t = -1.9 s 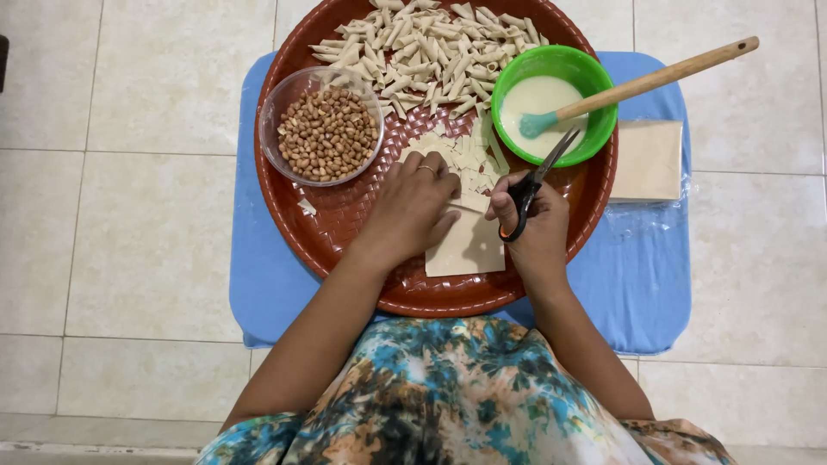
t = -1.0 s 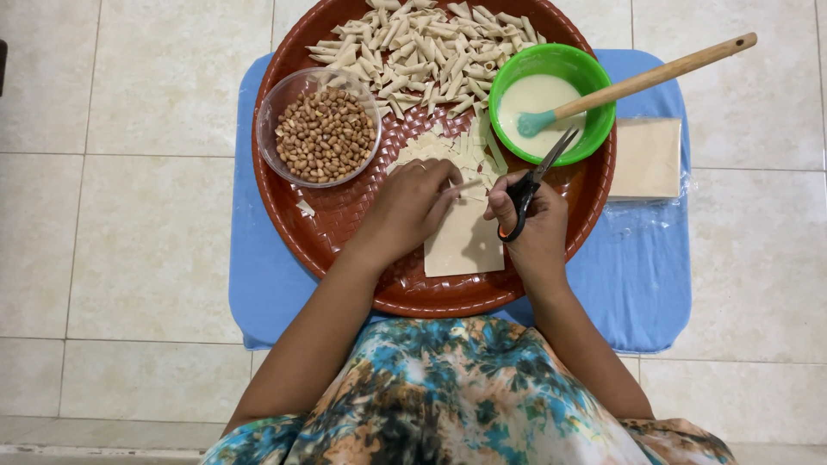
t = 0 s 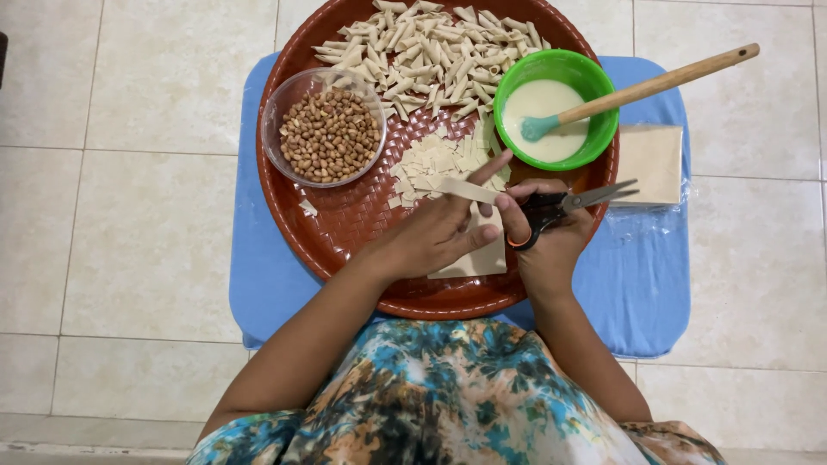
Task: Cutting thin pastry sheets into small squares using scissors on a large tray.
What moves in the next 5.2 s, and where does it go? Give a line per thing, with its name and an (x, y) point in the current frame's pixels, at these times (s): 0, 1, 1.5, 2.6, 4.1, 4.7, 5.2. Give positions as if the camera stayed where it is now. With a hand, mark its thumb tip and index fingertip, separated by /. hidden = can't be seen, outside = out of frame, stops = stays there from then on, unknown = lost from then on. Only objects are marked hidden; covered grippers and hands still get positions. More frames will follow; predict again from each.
black-handled scissors: (558, 207) (470, 217) stops
thin pastry strip: (469, 191) (416, 180) (417, 180) (420, 180) (420, 175) (423, 171) (426, 170)
left hand: (499, 224)/(502, 153) (453, 166)/(454, 167) (451, 168)/(456, 167) (454, 171)/(453, 164) (448, 163)/(447, 158) (448, 167)/(451, 157) (446, 167)/(444, 153)
right hand: (491, 196)/(513, 194) (440, 252)/(450, 225) (442, 251)/(450, 224) (438, 255)/(453, 234) (439, 254)/(450, 235) (440, 246)/(455, 240) (440, 250)/(451, 233)

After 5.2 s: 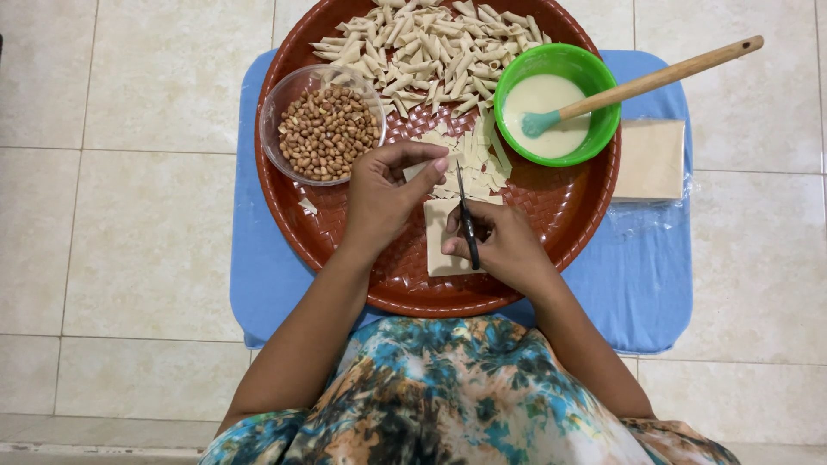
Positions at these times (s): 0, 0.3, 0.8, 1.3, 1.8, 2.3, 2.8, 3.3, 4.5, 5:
thin pastry strip: (425, 168) (427, 172) (423, 165) (429, 169) (432, 172) (432, 160) (450, 167) (449, 165) (450, 166) (443, 156)
left hand: (444, 164)/(443, 150) (450, 170)/(448, 157) (443, 163)/(441, 151) (445, 166)/(445, 152) (446, 171)/(446, 159) (437, 160)/(445, 148) (447, 167)/(446, 152) (448, 170)/(444, 155) (446, 168)/(439, 146) (438, 157)/(425, 137)

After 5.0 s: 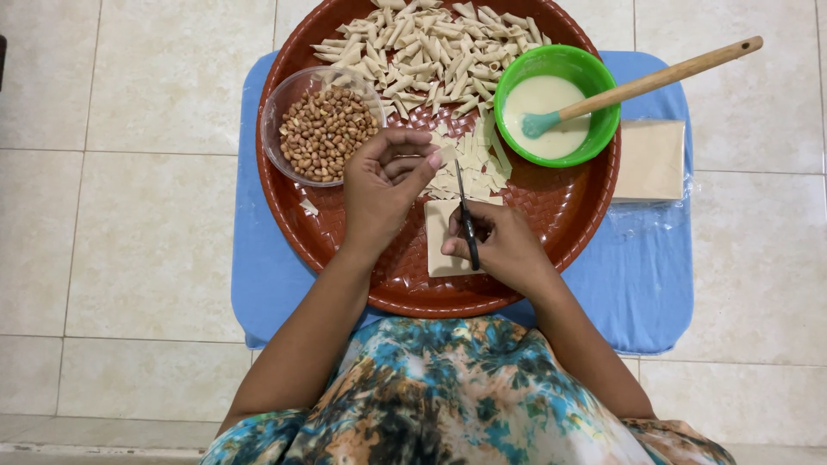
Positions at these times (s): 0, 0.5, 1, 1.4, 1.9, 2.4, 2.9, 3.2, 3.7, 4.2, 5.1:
black-handled scissors: (465, 217) (466, 215) (502, 192) (537, 182) (536, 181) (549, 183) (548, 190) (554, 195) (500, 198) (466, 214) (471, 211)
thin pastry strip: hidden hidden hidden hidden (465, 186) (465, 182) (460, 189) (464, 209) (415, 170) stops
left hand: (438, 157)/(425, 137) (446, 170)/(435, 144) (436, 165)/(440, 147) (436, 190)/(449, 180) (444, 186)/(448, 182) (452, 189)/(449, 184) (457, 193)/(463, 181) (477, 226)/(471, 165) (441, 166)/(440, 164) (447, 164)/(446, 164) (439, 159)/(444, 151)
right hand: (439, 251)/(452, 237) (438, 248)/(453, 240) (464, 214)/(477, 212) (508, 184)/(503, 193) (504, 181)/(501, 193) (515, 175)/(513, 186) (488, 187)/(508, 181) (491, 194)/(514, 194) (460, 221)/(470, 205) (440, 248)/(451, 228) (440, 242)/(451, 228)

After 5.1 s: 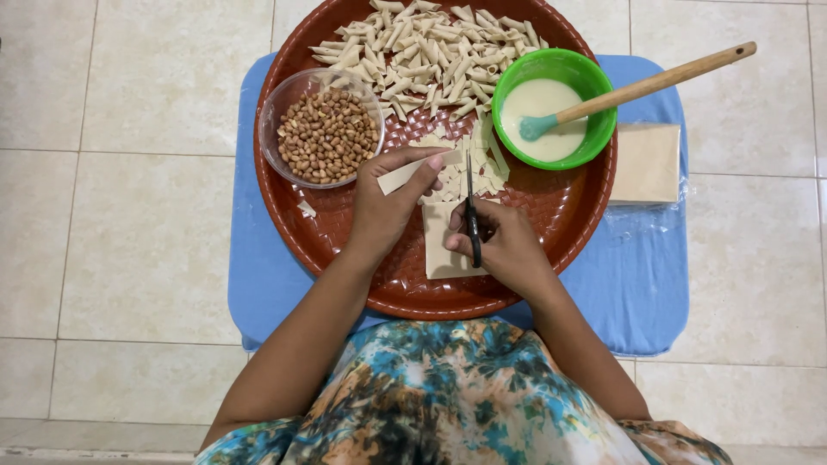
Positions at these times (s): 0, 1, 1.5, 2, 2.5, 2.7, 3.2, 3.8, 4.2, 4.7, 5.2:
left hand: (439, 161)/(444, 153) (448, 167)/(448, 156) (439, 161)/(435, 149) (451, 171)/(446, 158) (444, 169)/(444, 155) (439, 163)/(441, 146) (450, 171)/(446, 157) (442, 169)/(446, 158) (439, 165)/(433, 150) (446, 169)/(437, 150) (435, 161)/(429, 145)

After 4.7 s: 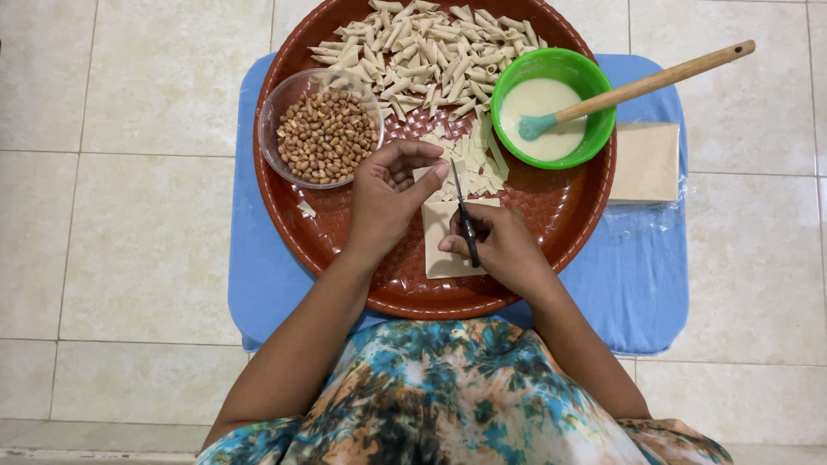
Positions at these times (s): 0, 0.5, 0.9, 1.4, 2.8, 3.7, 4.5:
black-handled scissors: (464, 214) (467, 213) (463, 217) (466, 214) (509, 192) (551, 185) (551, 186)
left hand: (446, 169)/(437, 150) (435, 161)/(429, 144) (444, 168)/(432, 150) (446, 170)/(440, 159) (446, 177)/(451, 154) (452, 192)/(438, 191) (445, 189)/(438, 186)
right hand: (437, 245)/(453, 243) (436, 244)/(451, 236) (436, 249)/(450, 238) (441, 242)/(457, 242) (473, 207)/(481, 205) (524, 181)/(515, 192) (520, 181)/(518, 190)

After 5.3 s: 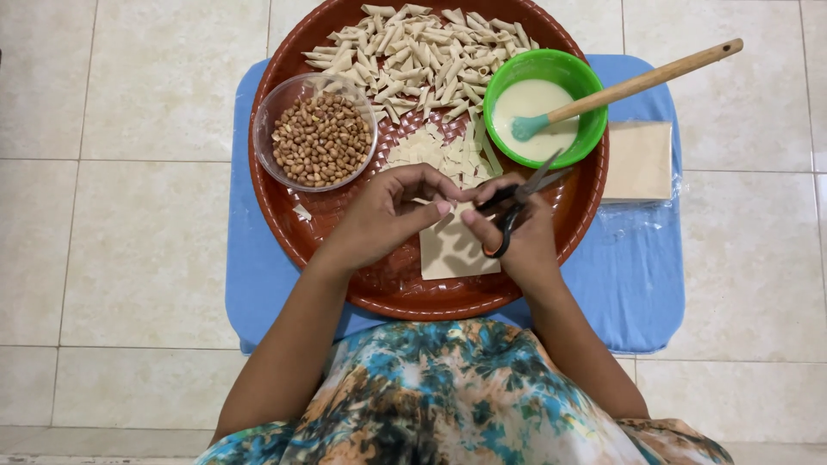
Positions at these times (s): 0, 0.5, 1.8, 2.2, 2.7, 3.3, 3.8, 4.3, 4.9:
black-handled scissors: (516, 203) (508, 211) (525, 199) (455, 221) (458, 214) (453, 220) (456, 215) (481, 196) (452, 219)
narrow pastry strip: (455, 207) (441, 209) (422, 192) (396, 171) (401, 178) (396, 177) (405, 182) (384, 172) (402, 184)
left hand: (448, 209)/(455, 197) (411, 201)/(413, 187) (445, 190)/(443, 177) (421, 168)/(421, 154) (431, 172)/(431, 161) (427, 170)/(423, 160) (436, 176)/(432, 166) (407, 160)/(408, 148) (427, 172)/(420, 160)
right hand: (464, 214)/(486, 202) (458, 229)/(480, 220) (473, 203)/(489, 196) (433, 255)/(440, 233) (431, 246)/(441, 234) (429, 255)/(439, 235) (430, 248)/(442, 239) (447, 219)/(459, 214) (428, 253)/(439, 239)

